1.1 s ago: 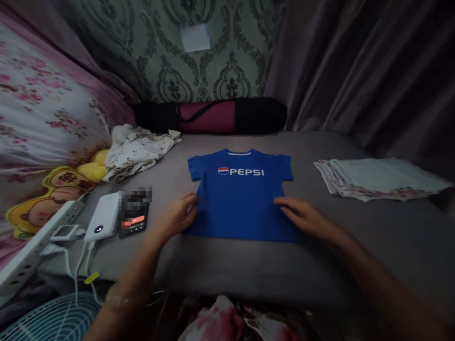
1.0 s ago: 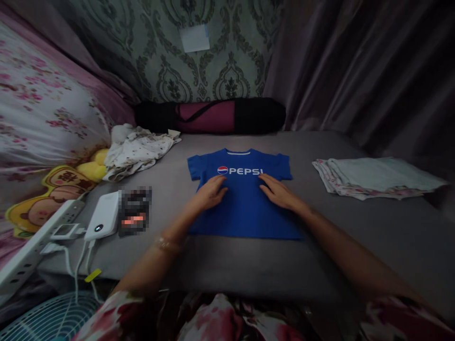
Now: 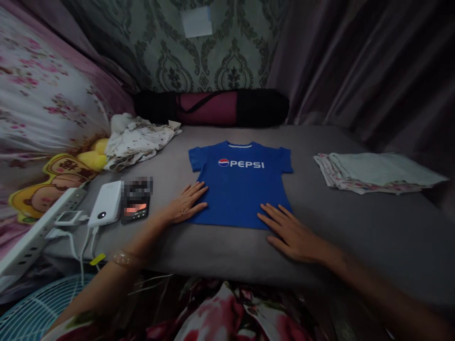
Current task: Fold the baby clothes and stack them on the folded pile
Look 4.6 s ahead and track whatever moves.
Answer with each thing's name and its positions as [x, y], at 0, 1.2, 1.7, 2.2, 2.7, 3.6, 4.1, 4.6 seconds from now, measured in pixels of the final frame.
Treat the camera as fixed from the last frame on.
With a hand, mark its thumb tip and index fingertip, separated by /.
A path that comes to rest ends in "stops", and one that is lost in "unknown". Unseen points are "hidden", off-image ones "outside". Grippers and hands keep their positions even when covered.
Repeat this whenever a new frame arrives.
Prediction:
right hand: [270, 240]/[258, 216] [194, 181]/[201, 168] [209, 163]/[211, 156] [206, 150]/[207, 145] [214, 149]/[222, 143] [248, 147]/[254, 142] [243, 149]/[252, 144] [233, 149]/[240, 143]

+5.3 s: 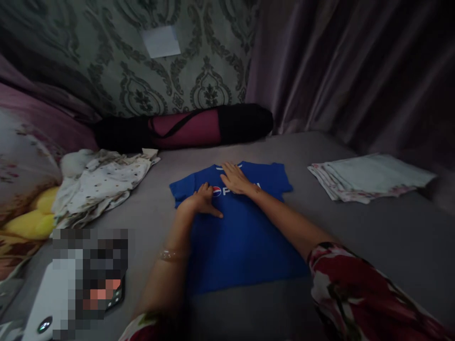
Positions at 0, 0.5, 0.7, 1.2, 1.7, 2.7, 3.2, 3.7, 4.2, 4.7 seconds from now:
blue Pepsi baby T-shirt: [238, 222] [238, 222] [238, 222] [238, 222] [238, 222] [239, 220] [239, 220] [245, 221] [241, 226] [230, 217]
right hand: [223, 175]/[223, 165] [246, 232]/[236, 212] [250, 272]/[236, 244] [276, 251]/[268, 226] [322, 249]/[311, 229] [316, 252]/[318, 265] [308, 254]/[315, 262] [307, 257]/[306, 260] [289, 272]/[274, 261] [292, 250]/[278, 234]

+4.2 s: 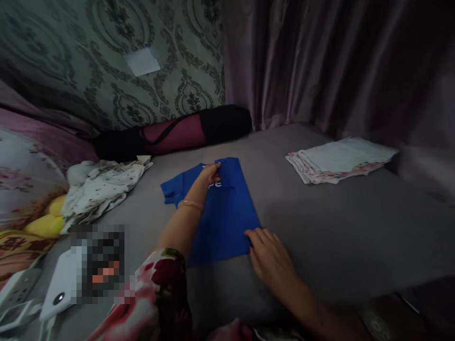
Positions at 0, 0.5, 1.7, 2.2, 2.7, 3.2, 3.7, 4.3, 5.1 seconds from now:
right hand: [256, 244]/[244, 236] [255, 224]/[247, 214] [228, 182]/[231, 171] [222, 166]/[229, 158] [222, 166]/[228, 158] [220, 167]/[228, 159] [225, 172]/[230, 163] [228, 190]/[231, 178] [229, 227]/[225, 209]

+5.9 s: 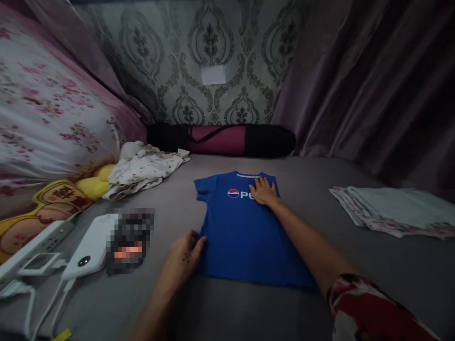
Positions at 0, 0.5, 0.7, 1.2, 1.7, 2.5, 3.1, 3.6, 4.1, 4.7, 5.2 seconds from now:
blue Pepsi baby T-shirt: [246, 225] [246, 225] [240, 223] [248, 224] [263, 225] [258, 226] [257, 224] [255, 223] stops
left hand: [203, 236]/[201, 241] [204, 231]/[202, 244] [206, 233]/[204, 244] [211, 241]/[211, 238] [248, 252]/[243, 246] [243, 235]/[239, 217] unknown
right hand: [250, 184]/[256, 177] [201, 182]/[201, 184] [194, 190]/[198, 183] [221, 173]/[218, 171] [246, 181]/[245, 176] [237, 171]/[235, 174] [230, 171]/[230, 171] [230, 166]/[229, 169] [226, 166]/[227, 163] [228, 185]/[232, 178] [238, 187]/[246, 180]

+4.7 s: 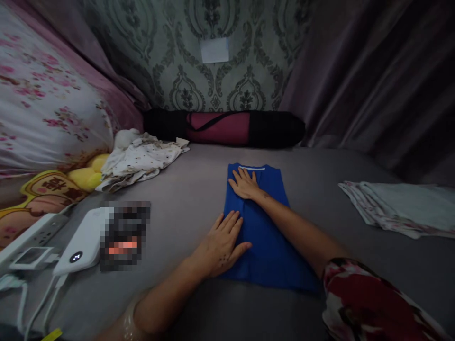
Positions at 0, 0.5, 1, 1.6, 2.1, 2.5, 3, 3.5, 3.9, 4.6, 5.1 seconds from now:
left hand: [251, 246]/[246, 220] [232, 219]/[231, 210] [214, 210]/[221, 205] [212, 208]/[215, 202] [214, 209]/[217, 205] [210, 208]/[215, 204] [208, 207]/[214, 202] [226, 216]/[227, 206] [250, 250]/[242, 218] stops
right hand: [230, 179]/[234, 171] [241, 181]/[249, 173] [224, 195]/[230, 182] [245, 279]/[240, 270] [246, 275]/[246, 279] [220, 240]/[219, 216] [206, 266]/[209, 228] [235, 203]/[235, 188] [245, 181]/[245, 175] [244, 172]/[246, 165] [226, 173]/[230, 165]

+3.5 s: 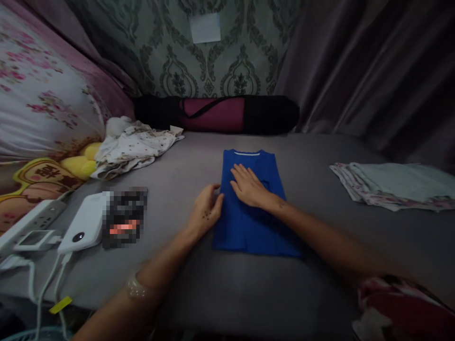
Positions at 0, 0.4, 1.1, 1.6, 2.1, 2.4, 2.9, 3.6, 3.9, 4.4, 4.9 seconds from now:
blue Pepsi baby T-shirt: [252, 201] [252, 201] [252, 201] [252, 201] [252, 201] [252, 201] [252, 201] [252, 201] [257, 201] [256, 199] [253, 186]
left hand: [222, 196]/[222, 187] [244, 224]/[237, 198] [245, 226]/[239, 199] [245, 225]/[240, 199] [244, 217]/[233, 193] [243, 218]/[237, 198] [251, 237]/[247, 208] [232, 252]/[235, 249] [218, 243]/[239, 235] [220, 226]/[234, 221] [230, 197]/[226, 190]
right hand: [231, 185]/[230, 172] [240, 165]/[240, 159] [239, 157]/[242, 150] [222, 158]/[226, 150] [221, 169]/[224, 160] [239, 167]/[240, 158] [269, 225]/[264, 203] [307, 260]/[282, 252] [307, 251]/[283, 230] [301, 238]/[279, 222] [285, 203]/[283, 193]

